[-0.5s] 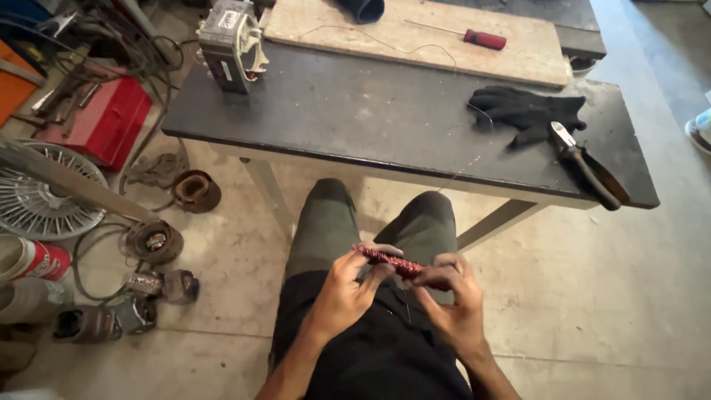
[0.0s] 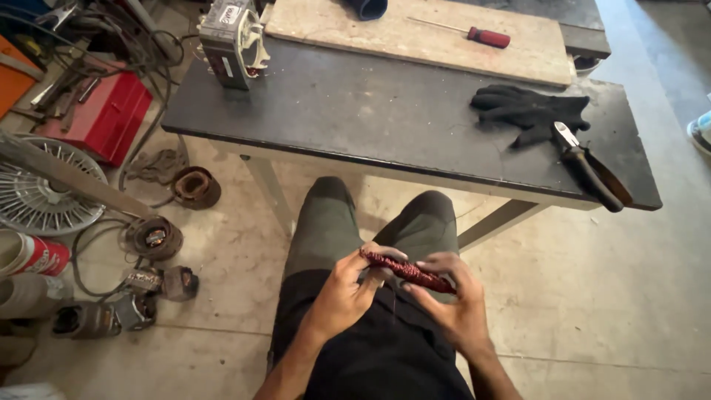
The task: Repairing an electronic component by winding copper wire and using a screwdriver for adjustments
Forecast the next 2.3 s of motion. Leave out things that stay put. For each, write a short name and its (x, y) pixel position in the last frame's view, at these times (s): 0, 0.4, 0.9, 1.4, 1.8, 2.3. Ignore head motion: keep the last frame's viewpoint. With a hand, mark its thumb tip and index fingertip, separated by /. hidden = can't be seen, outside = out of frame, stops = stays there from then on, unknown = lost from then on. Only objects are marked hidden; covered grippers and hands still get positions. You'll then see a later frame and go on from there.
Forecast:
wound copper wire bundle: (409, 272) (406, 271) (406, 280) (578, 247) (642, 255) (636, 282)
left hand: (389, 265)/(402, 257) (384, 261)/(400, 256) (390, 264)/(402, 258) (346, 270)/(355, 238) (228, 249)/(237, 252) (30, 341)/outside
right hand: (408, 289)/(420, 268) (414, 286)/(416, 271) (423, 277)/(401, 286) (581, 262)/(551, 260) (660, 262)/(628, 254) (664, 277)/(634, 269)

